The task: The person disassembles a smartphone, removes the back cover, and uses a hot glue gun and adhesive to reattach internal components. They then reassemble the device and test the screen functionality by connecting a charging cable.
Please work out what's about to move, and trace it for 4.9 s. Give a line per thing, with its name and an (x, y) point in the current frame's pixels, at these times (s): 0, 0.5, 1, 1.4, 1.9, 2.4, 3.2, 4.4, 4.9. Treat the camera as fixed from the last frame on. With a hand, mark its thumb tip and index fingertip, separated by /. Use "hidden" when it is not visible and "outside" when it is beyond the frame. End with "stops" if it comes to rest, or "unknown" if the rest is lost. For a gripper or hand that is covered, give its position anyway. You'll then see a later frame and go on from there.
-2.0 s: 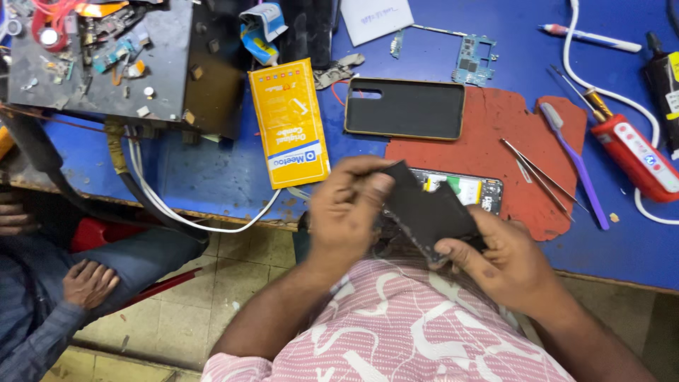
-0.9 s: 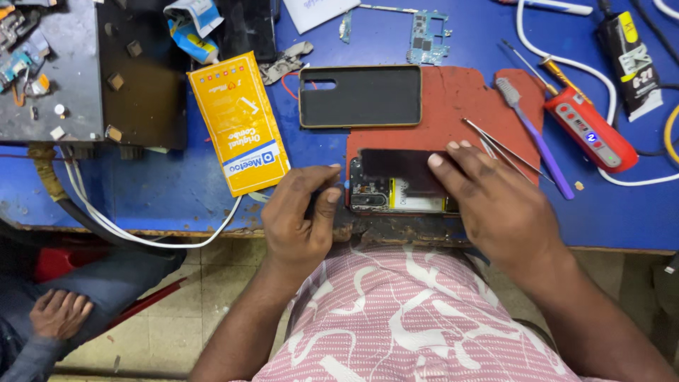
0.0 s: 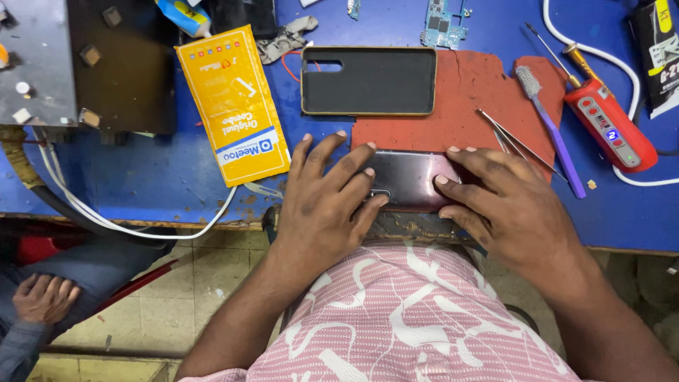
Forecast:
black phone back cover: (405, 179) (400, 181) (397, 180) (395, 180) (393, 175) (400, 150) (413, 215) (399, 195) (396, 192)
red electric glue remover tool: (611, 125) (611, 125) (611, 125) (611, 125) (611, 125) (611, 125) (611, 125) (647, 102) (487, 190)
left hand: (380, 202)/(368, 182) (377, 210)/(367, 182) (373, 207)/(367, 181) (369, 206)/(365, 180) (369, 206)/(370, 169) (369, 205)/(362, 142) (385, 191)/(381, 174) (396, 175)/(407, 144) (397, 175)/(398, 158)
right hand: (442, 216)/(440, 179) (431, 221)/(399, 204) (420, 230)/(395, 210) (421, 233)/(391, 209) (417, 226)/(393, 197) (458, 164)/(436, 145) (433, 211)/(425, 185) (588, 128)/(630, 93) (455, 200)/(485, 160)

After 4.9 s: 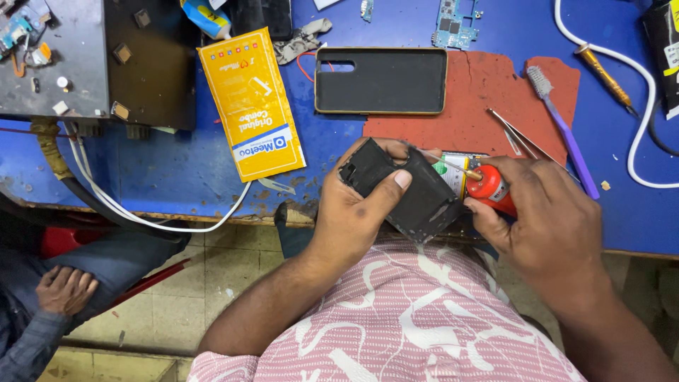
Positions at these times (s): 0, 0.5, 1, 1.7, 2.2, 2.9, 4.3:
black phone back cover: (403, 191) (401, 188) (398, 189) (399, 190) (399, 190) (398, 191) (384, 92)
red electric glue remover tool: (493, 191) (487, 192) (477, 197) (477, 197) (480, 198) (480, 198) (540, 184)
left hand: (405, 174)/(406, 158) (400, 170)/(407, 148) (397, 173)/(405, 147) (398, 173)/(399, 128) (397, 172)/(393, 124) (396, 170)/(390, 120) (378, 84)/(323, 25)
right hand: (461, 201)/(491, 161) (471, 204)/(490, 161) (459, 209)/(482, 167) (460, 207)/(481, 170) (462, 208)/(485, 169) (463, 212)/(484, 170) (522, 182)/(524, 144)

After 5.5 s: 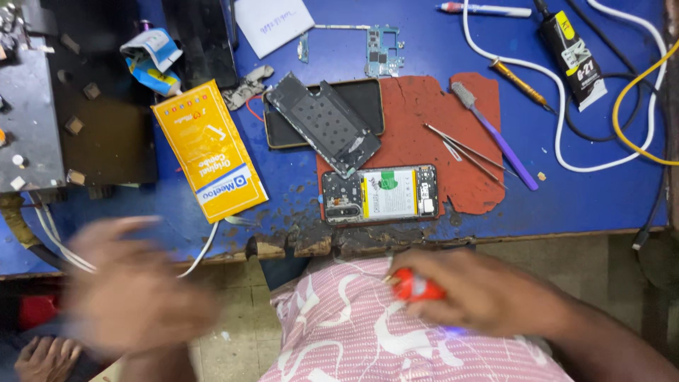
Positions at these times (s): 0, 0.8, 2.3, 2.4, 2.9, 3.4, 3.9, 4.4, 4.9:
red electric glue remover tool: (418, 286) (372, 270) (240, 306) (242, 304) (284, 332) (286, 351) (288, 355) (289, 356) (283, 363)
wide scalpel blade: (243, 221) (243, 221) hidden hidden (294, 207) (313, 210) (326, 213) (318, 220) (371, 149)
left hand: (245, 274)/(240, 281) (335, 234)/(351, 245) (193, 277)/(218, 269) (200, 271)/(224, 261) (302, 237)/(316, 237) (325, 248)/(322, 252) (331, 250)/(329, 256) (333, 254)/(329, 259) (330, 261)/(330, 264)
right hand: (406, 319)/(393, 275) (401, 249)/(408, 222) (279, 235)/(268, 219) (274, 233)/(265, 222) (345, 208)/(313, 194) (353, 201)/(340, 197) (376, 219)/(353, 207) (361, 220)/(341, 213) (401, 158)/(407, 149)

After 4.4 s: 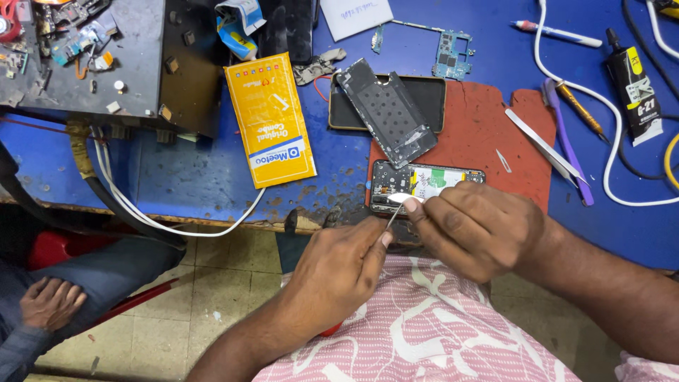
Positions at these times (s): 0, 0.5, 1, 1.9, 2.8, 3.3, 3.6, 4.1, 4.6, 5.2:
red electric glue remover tool: (331, 329) (327, 334) (341, 327) (350, 322) (352, 323) (385, 273) (446, 236) (418, 254) (520, 227) (492, 227)
wide scalpel blade: (399, 198) (446, 145) (416, 204) (435, 198) (439, 200) (506, 140) (517, 140) stops
left hand: (386, 239)/(379, 244) (385, 245)/(382, 248) (400, 244)/(395, 247) (409, 243)/(405, 245) (410, 244)/(410, 244) (401, 219)/(415, 225) (417, 214)/(441, 216) (333, 194)/(356, 204) (280, 165)/(284, 156) (390, 228)/(396, 207)
right hand: (424, 210)/(410, 199) (463, 160)/(472, 153) (442, 215)/(432, 202) (461, 209)/(452, 195) (461, 207)/(461, 201) (517, 154)/(516, 144) (434, 281)/(425, 203) (419, 288)/(394, 245) (500, 247)/(503, 207) (493, 242)/(494, 208)

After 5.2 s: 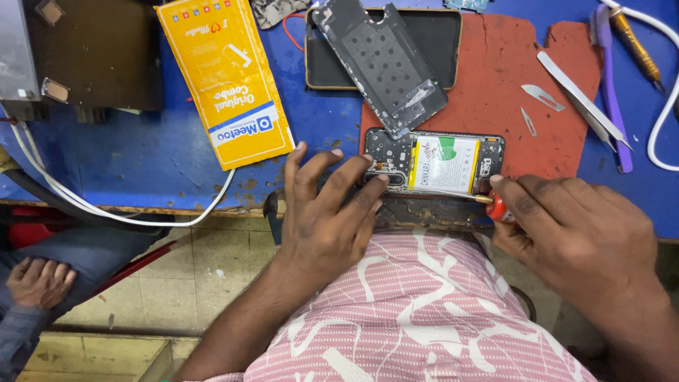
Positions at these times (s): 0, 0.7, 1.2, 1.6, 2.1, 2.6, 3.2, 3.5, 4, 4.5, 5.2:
black phone back cover: (380, 66) (380, 66) (380, 66) (380, 66) (380, 66) (380, 66) (394, 66) (392, 23) (360, 85) (381, 99) (396, 115)
red electric glue remover tool: (501, 207) (501, 205) (500, 205) (495, 203) (495, 206) (537, 179) (551, 139) (605, 109) (539, 172) (613, 99) (663, 109)
left hand: (377, 206)/(384, 183) (371, 201)/(382, 181) (369, 202)/(382, 182) (369, 202)/(382, 182) (369, 202)/(382, 182) (370, 181)/(369, 156) (404, 79)/outside (394, 56)/outside (407, 133)/(362, 20) (395, 116)/(394, 90) (508, 233)/(572, 178)
right hand: (499, 224)/(506, 185) (500, 223)/(505, 182) (499, 221)/(505, 180) (499, 220)/(500, 178) (491, 226)/(497, 179) (512, 188)/(530, 146) (519, 142)/(555, 92) (557, 113)/(623, 55) (508, 173)/(539, 122) (520, 123)/(609, 30) (469, 147)/(432, 121)

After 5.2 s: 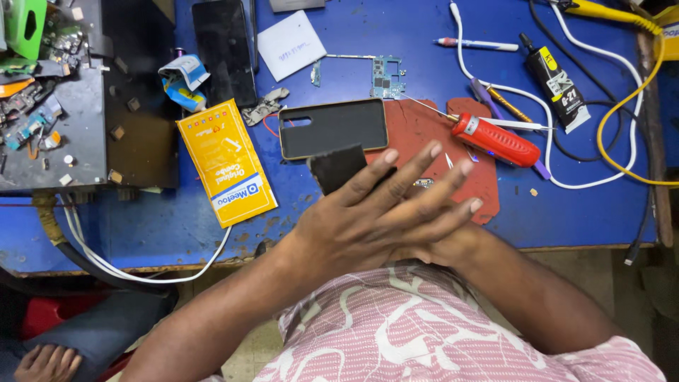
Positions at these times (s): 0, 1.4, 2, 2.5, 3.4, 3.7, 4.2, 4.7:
black phone back cover: (342, 170) (394, 181) (382, 202) (416, 174) (376, 108) (334, 95) (322, 102) (322, 102)
black and yellow adhesive tube: (557, 87) (557, 87) (557, 87) (557, 87) (557, 87) (556, 71) (420, 247) (405, 273)
left hand: (433, 242)/(457, 193) (367, 173)/(357, 168) (326, 159)/(330, 158) (382, 193)/(379, 199) (352, 178)/(347, 147) (318, 150)/(309, 102) (392, 276)/(376, 221) (386, 296)/(378, 266)
right hand: (400, 186)/(372, 172) (417, 199)/(406, 181) (408, 215)/(399, 199) (435, 195)/(430, 165) (468, 137)/(462, 109) (551, 103)/(573, 70) (467, 256)/(459, 230) (426, 281)/(390, 254)

